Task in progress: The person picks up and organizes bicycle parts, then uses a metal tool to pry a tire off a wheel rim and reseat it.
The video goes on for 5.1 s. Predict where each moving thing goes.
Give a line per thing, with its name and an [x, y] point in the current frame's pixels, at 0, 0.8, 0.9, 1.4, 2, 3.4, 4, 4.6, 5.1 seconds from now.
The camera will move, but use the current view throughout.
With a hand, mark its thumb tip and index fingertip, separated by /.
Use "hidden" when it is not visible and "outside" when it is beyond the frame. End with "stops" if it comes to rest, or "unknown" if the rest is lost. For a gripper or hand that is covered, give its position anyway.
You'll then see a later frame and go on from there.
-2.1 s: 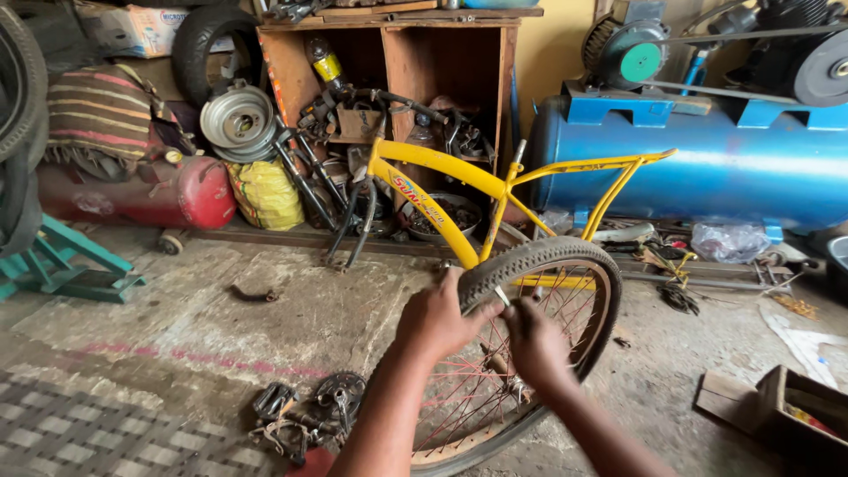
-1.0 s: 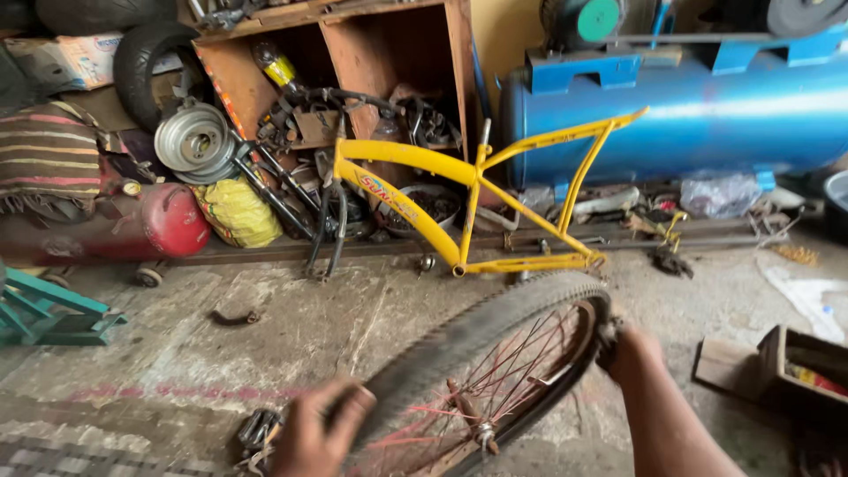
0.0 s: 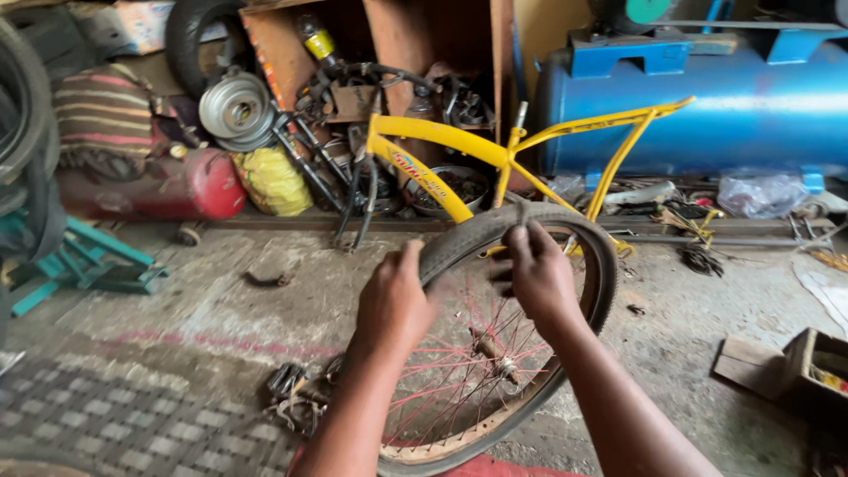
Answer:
loose black bicycle tire: [484, 338] [472, 348] [475, 343] [473, 346] [502, 329] [487, 321] [480, 328] [482, 331] [494, 318]
long curved metal tire lever: [522, 215] [460, 269] [461, 265] [569, 419] stops
short metal wrench: [570, 246] [560, 243] [559, 244] [620, 300] [695, 369] stops
left hand: [451, 283]/[418, 242] [444, 282]/[429, 269] [446, 281]/[428, 267] [423, 286]/[392, 250] [471, 285]/[448, 285] [448, 278]/[450, 298] [440, 277]/[432, 297] [442, 282]/[445, 297] [455, 270]/[463, 290]
right hand: [526, 228]/[515, 234] [491, 263]/[481, 259] [487, 270]/[479, 267] [548, 317]/[552, 309] [533, 290]/[534, 293] [492, 264]/[479, 278] [498, 260]/[459, 272] [514, 260]/[476, 263] [486, 248]/[478, 252]

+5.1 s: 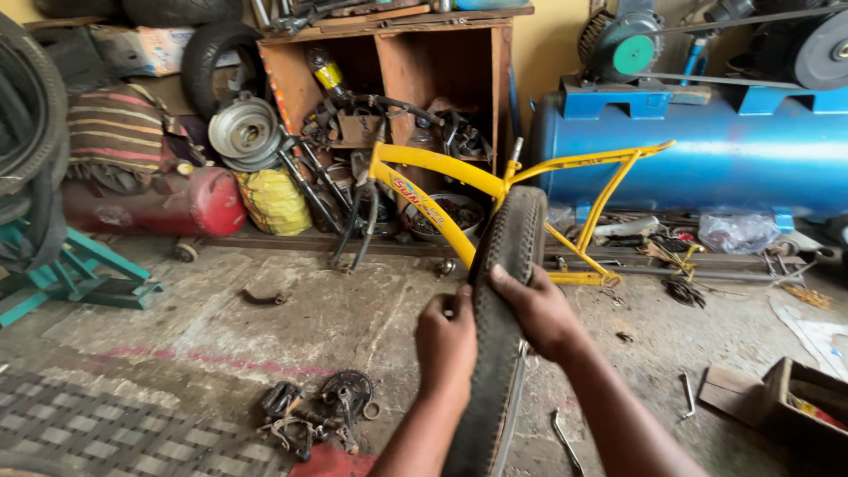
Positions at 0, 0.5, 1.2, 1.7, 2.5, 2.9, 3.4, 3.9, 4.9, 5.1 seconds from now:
bicycle front wheel rim with red spokes: [506, 364] [496, 363] [491, 383] [480, 355] [457, 370] [449, 390] [441, 402] [434, 411] [449, 434] [449, 444]
loose black bicycle tire: [501, 338] [513, 356] [501, 352] [470, 336] [447, 357] [433, 370] [421, 383] [410, 393] [430, 398] [427, 407]
long curved metal tire lever: [567, 444] [567, 444] [567, 444] [567, 444] [648, 325] [588, 311] [488, 287] [471, 292] [495, 332] [495, 357]
left hand: [466, 291]/[471, 310] [527, 314]/[535, 319] [520, 308]/[490, 258] [478, 285]/[453, 267] [464, 296]/[435, 276] [450, 296]/[425, 269] [448, 288]/[425, 266] [447, 286]/[419, 268] [482, 347]/[452, 317] [504, 375]/[483, 328]
right hand: [496, 271]/[486, 275] [510, 297]/[533, 259] [581, 318]/[591, 287] [579, 435]/[596, 438] [635, 271]/[635, 271] [599, 362]/[594, 364] [518, 283]/[509, 280] [482, 300]/[488, 303] [426, 245]/[445, 236] [426, 268]/[434, 260]

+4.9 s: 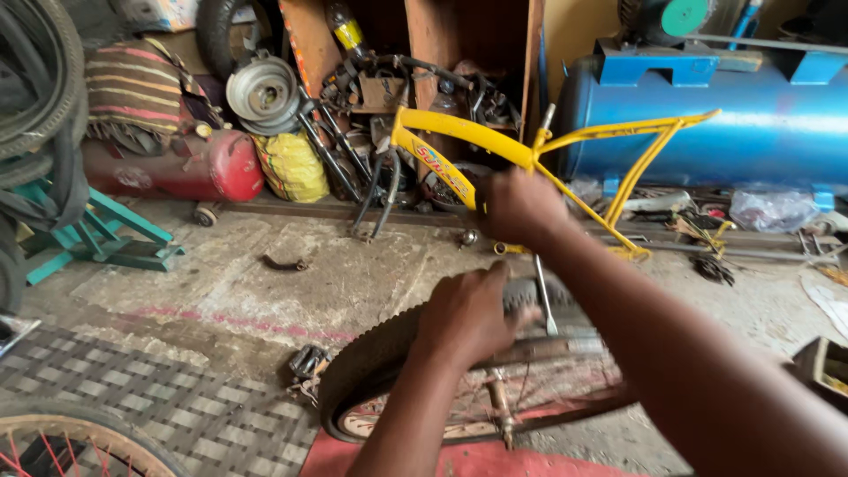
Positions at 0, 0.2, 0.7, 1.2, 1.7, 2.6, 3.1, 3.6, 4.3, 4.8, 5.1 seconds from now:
bicycle front wheel rim with red spokes: [497, 395] [501, 406] [491, 396] [490, 388] [498, 382] [509, 384] [571, 396] [575, 365] [523, 324] [529, 339] [515, 337]
loose black bicycle tire: [477, 360] [476, 369] [492, 362] [493, 360] [502, 355] [527, 359] [596, 369] [612, 349] [550, 318] [565, 332] [564, 322]
long curved metal tire lever: [545, 298] [541, 323] [515, 249] [514, 262] [545, 242] hidden hidden [720, 415] stops
left hand: [531, 313]/[498, 284] [556, 340]/[534, 294] [544, 356]/[532, 274] [502, 331]/[519, 291] [556, 347]/[549, 298] [585, 329]/[592, 277] [683, 368]/[710, 367] [612, 313]/[587, 302] [572, 275]/[549, 269] [587, 299]/[580, 289] [588, 317]/[577, 316]
right hand: [471, 212]/[489, 203] [469, 235]/[475, 228] [548, 201]/[547, 177] [535, 279]/[537, 280] [541, 231]/[538, 234] [715, 308]/[754, 315] [608, 307]/[594, 264] [646, 250]/[651, 240] [600, 240]/[617, 215] [581, 255]/[602, 228] [583, 260]/[618, 242]

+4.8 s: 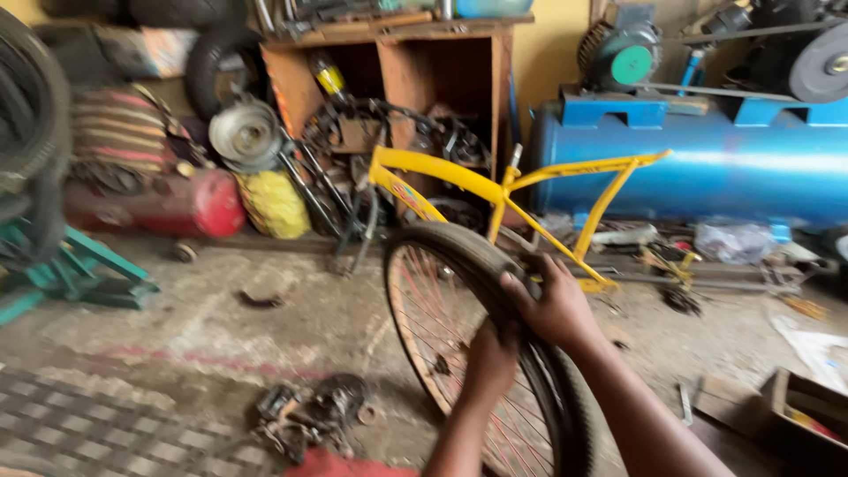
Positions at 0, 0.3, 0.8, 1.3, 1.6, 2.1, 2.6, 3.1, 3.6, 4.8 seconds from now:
bicycle front wheel rim with red spokes: [470, 364] [459, 362] [407, 367] [401, 332] [436, 360] [465, 389] stops
loose black bicycle tire: [490, 355] [494, 346] [546, 366] [519, 285] [550, 260] [478, 199] [492, 165] [240, 295] stops
red-spoked rear wheel with tire and sprocket: outside outside outside outside outside outside outside outside outside [623, 379]
left hand: [512, 323]/[509, 314] [513, 340]/[506, 340] [391, 334]/[372, 335] [392, 321]/[380, 323] [386, 325]/[375, 326] [419, 324]/[405, 321] [372, 305]/[360, 299] [97, 299]/[97, 295] outside [596, 283]/[586, 196]
right hand: [501, 281]/[523, 256] [508, 286]/[543, 269] [596, 305]/[619, 300] [564, 247]/[597, 221] [614, 231]/[653, 202] [612, 207]/[655, 172] [664, 214]/[697, 196] [277, 316]/[278, 314] [372, 355]/[378, 345] [651, 210]/[603, 215]

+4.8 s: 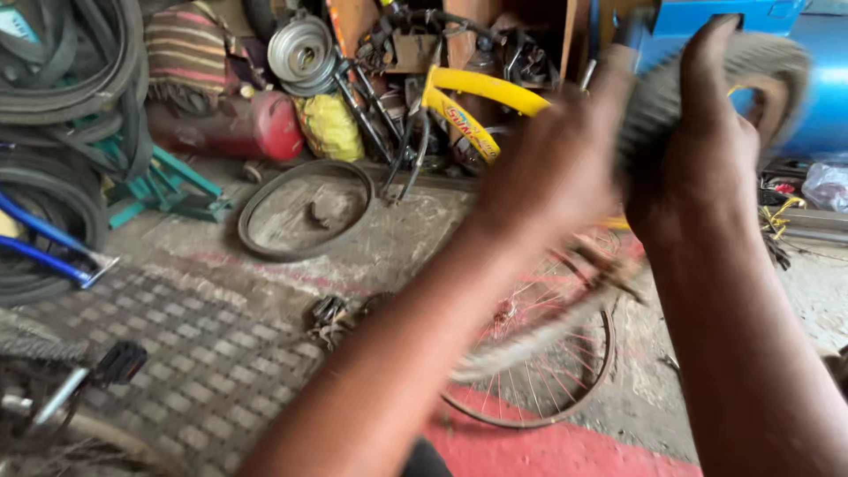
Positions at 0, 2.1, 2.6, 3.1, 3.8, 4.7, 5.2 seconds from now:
bicycle front wheel rim with red spokes: [530, 338] [107, 401] [47, 337] stops
red-spoked rear wheel with tire and sprocket: [616, 252] [466, 285] [475, 300] [478, 272] [511, 222] [475, 236] [405, 298]
long curved metal tire lever: [670, 367] [670, 367] [670, 367] [670, 367] [670, 367] [629, 265] [510, 46]
left hand: [618, 159]/[618, 46] [32, 430]/outside [165, 295]/[144, 280] [506, 211]/[464, 163] [502, 145]/[482, 123] [451, 173]/[427, 135] [398, 261]/[361, 203]
right hand: [701, 57]/[637, 71] [488, 201]/[490, 196] [519, 204]/[525, 199] [600, 215]/[598, 210] [659, 398]/[680, 400] [632, 292]/[633, 299] [534, 111]/[527, 114]

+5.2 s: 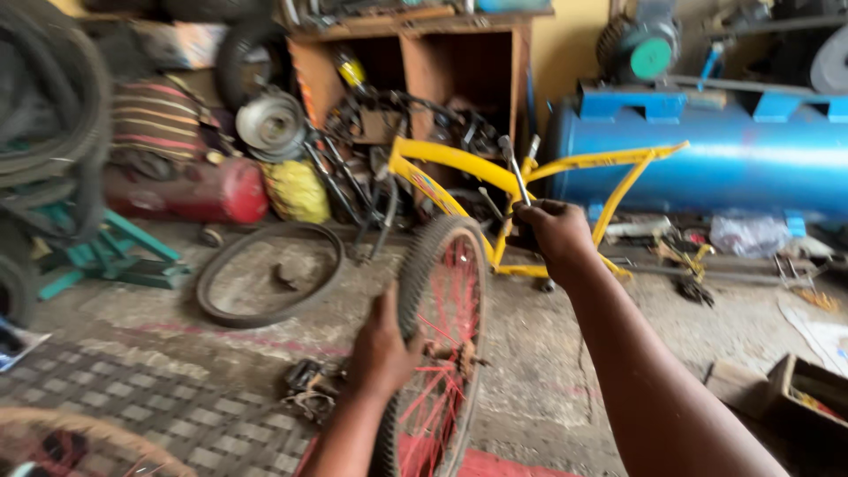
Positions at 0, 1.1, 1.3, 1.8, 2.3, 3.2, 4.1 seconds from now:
red-spoked rear wheel with tire and sprocket: [437, 355] [478, 326] [476, 330] [464, 343] [468, 358] [449, 356] [451, 322]
long curved metal tire lever: [514, 170] [446, 182] [482, 181] [563, 207] [488, 263] hidden [458, 288]
short metal wrench: hidden [446, 211] [437, 209] [444, 233] [451, 256] hidden hidden
left hand: [421, 326]/[390, 278] [461, 230]/[468, 218] [451, 225]/[456, 228] [438, 245]/[424, 243] [464, 285]/[440, 273] [453, 272]/[426, 263] [423, 249]/[419, 246]
right hand: [522, 207]/[516, 208] [469, 226]/[462, 226] [500, 217]/[498, 195] [564, 234]/[551, 227] [514, 265]/[507, 261] [498, 270]/[496, 273] [451, 297]/[460, 290]

